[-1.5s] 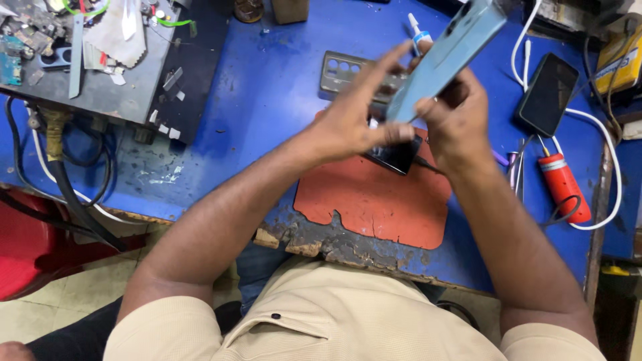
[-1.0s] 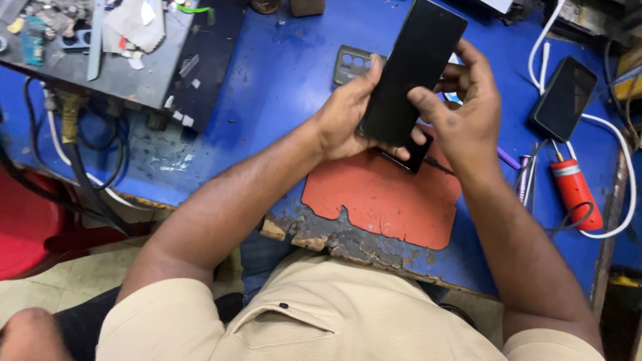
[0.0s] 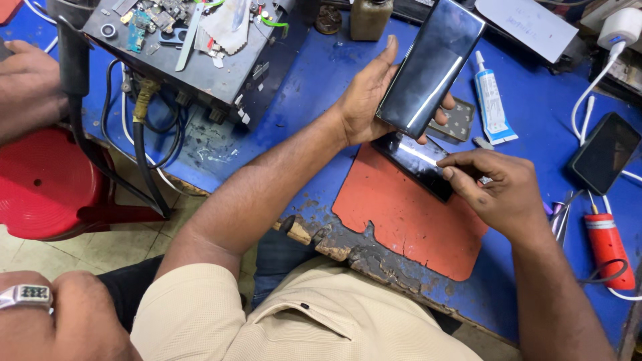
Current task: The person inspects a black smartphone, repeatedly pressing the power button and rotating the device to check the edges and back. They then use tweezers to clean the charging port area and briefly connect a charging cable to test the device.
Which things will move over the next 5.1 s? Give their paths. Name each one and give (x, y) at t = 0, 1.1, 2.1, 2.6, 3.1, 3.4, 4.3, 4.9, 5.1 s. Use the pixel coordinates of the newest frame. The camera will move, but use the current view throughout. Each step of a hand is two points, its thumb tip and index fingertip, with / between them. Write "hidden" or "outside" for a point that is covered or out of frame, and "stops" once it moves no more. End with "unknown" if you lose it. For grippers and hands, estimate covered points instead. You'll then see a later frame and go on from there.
light blue phone with loose screen: (429, 68) (465, 78) (464, 83) (455, 91) (460, 99) (469, 103) (453, 109) (434, 106) (437, 106)
left hand: (389, 35)/(451, 71) (430, 70)/(474, 101) (428, 83)/(468, 105) (424, 82)/(467, 106) (429, 94)/(466, 107) (424, 91)/(460, 113) (454, 104)/(442, 80) (426, 88)/(456, 112) (439, 100)/(460, 93)
right hand: (448, 172)/(446, 160) (480, 158)/(467, 116) (468, 164)/(462, 124) (464, 165)/(461, 124) (458, 165)/(460, 130) (459, 156)/(470, 138) (448, 149)/(463, 122) (411, 170)/(427, 147) (410, 175)/(447, 134)

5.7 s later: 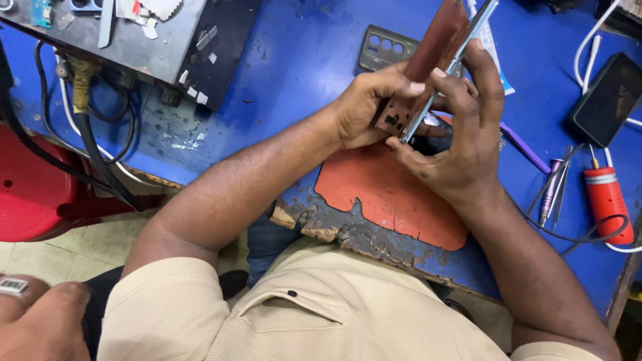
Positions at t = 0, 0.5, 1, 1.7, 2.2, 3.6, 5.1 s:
light blue phone with loose screen: (436, 68) (441, 61) (443, 62) (442, 67) (443, 60) (445, 59) (438, 46)
left hand: (417, 84)/(458, 63) (406, 46)/(461, 59) (397, 39)/(459, 56) (400, 53)/(444, 56) (395, 29)/(463, 48) (397, 35)/(464, 54) (411, 34)/(427, 5)
right hand: (390, 141)/(438, 76) (389, 138)/(447, 77) (389, 140)/(451, 75) (393, 138)/(454, 64) (391, 134)/(460, 57) (392, 142)/(457, 70) (453, 88)/(450, 68)

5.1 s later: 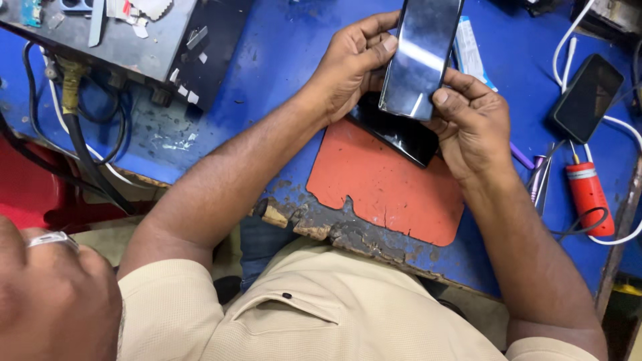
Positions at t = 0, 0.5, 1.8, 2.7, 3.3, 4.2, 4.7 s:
light blue phone with loose screen: (423, 52) (419, 46) (444, 33) (437, 46) (400, 42) (412, 59) (501, 5)
left hand: (397, 41)/(412, 15) (394, 37)/(410, 15) (411, 94)/(425, 41) (410, 88)/(422, 43) (388, 55)/(387, 30) (400, 54)/(401, 44) (405, 68)/(412, 43)
right hand: (439, 92)/(436, 74) (438, 94)/(438, 72) (447, 85)/(451, 61) (445, 88)/(448, 65) (462, 79)/(462, 64) (407, 112)/(441, 47) (494, 22)/outside

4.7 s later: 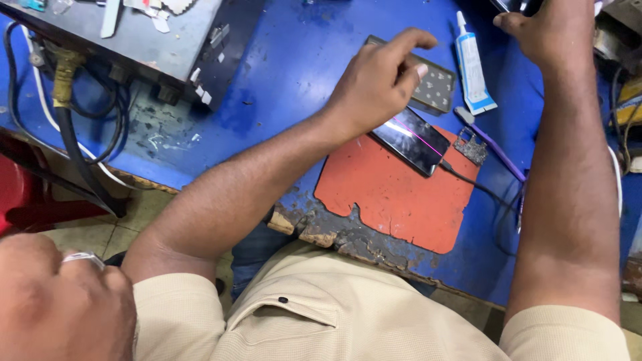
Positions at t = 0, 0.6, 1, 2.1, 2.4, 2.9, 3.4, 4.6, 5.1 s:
black smartphone with lined display: (407, 137) (407, 137) (399, 122) (397, 128) (398, 125) (406, 117) (436, 103) (439, 118) (434, 119)
left hand: (422, 67)/(432, 41) (387, 18)/(382, 43) (392, 33)/(394, 48) (382, 40)/(381, 52) (385, 79)/(391, 80) (399, 56)/(398, 58) (405, 59)/(410, 66) (418, 114)/(435, 68) (417, 105)/(434, 64)
right hand: (505, 22)/outside (478, 99)/(488, 62) (410, 171)/(434, 115) (403, 171)/(423, 111) (404, 167)/(428, 107) (401, 168)/(441, 95) (408, 157)/(463, 107) (421, 159)/(422, 123) (417, 160)/(417, 123)

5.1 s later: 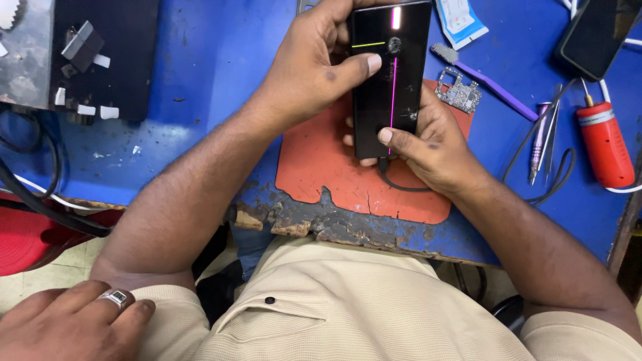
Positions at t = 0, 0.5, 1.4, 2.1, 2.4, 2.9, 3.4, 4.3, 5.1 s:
black smartphone with lined display: (388, 80) (375, 82) (395, 73) (366, 44) (362, 47) (373, 48) (364, 38) (370, 22) (382, 126)
black charging cable: (403, 188) (403, 188) (403, 188) (408, 94) (409, 98) (474, 98) (482, 170) (597, 200) (597, 200)
metal tweezers: (553, 135) (553, 135) (553, 135) (553, 135) (553, 135) (553, 135) (553, 135) (565, 111) (597, 147)
left hand: (373, 63)/(384, 5) (374, 55)/(375, 21) (361, 40)/(373, 17) outside (321, 3)/(325, 7) (331, 4)/outside outside (339, 2)/outside (397, 132)/(423, 109)
right hand: (383, 130)/(380, 84) (371, 147)/(372, 80) (395, 124)/(387, 72) (414, 97)/(409, 94) (407, 101)/(409, 100) (427, 107)/(440, 112) (457, 161)/(453, 144) (580, 140)/(592, 127) (616, 162)/(632, 131)

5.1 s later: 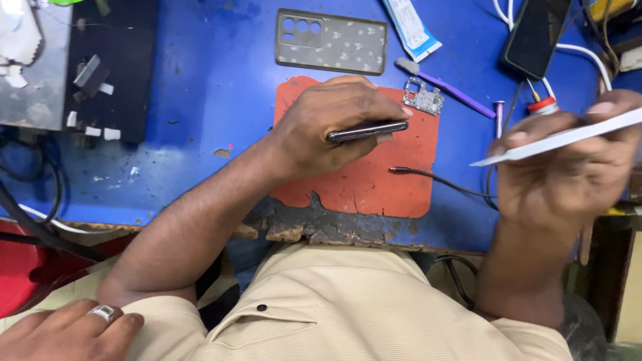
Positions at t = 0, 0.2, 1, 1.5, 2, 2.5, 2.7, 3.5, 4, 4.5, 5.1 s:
black smartphone with lined display: (367, 130) (365, 121) (373, 151) (374, 153) (370, 150) (368, 150) (367, 149) (367, 147) (371, 150) (371, 153) (366, 150)
metal tweezers: (562, 138) (535, 159) (490, 205) (470, 219) (481, 200) (469, 199) (474, 190) (481, 170) (488, 198) (474, 226) (469, 202)
left hand: (382, 135)/(401, 112) (383, 128)/(401, 100) (395, 158)/(421, 136) (394, 161)/(419, 140) (391, 159)/(413, 141) (387, 160)/(414, 141) (389, 158)/(412, 143) (387, 159)/(412, 142) (386, 161)/(417, 141) (388, 164)/(416, 145) (389, 164)/(412, 147)
right hand: (577, 148)/(589, 121) (493, 158)/(545, 135) (436, 187)/(470, 179) (413, 186)/(441, 182) (432, 179)/(452, 172) (425, 181)/(444, 174) (432, 179)/(442, 170) (452, 168)/(458, 154) (445, 186)/(454, 173) (425, 190)/(441, 180) (418, 187)/(437, 176)

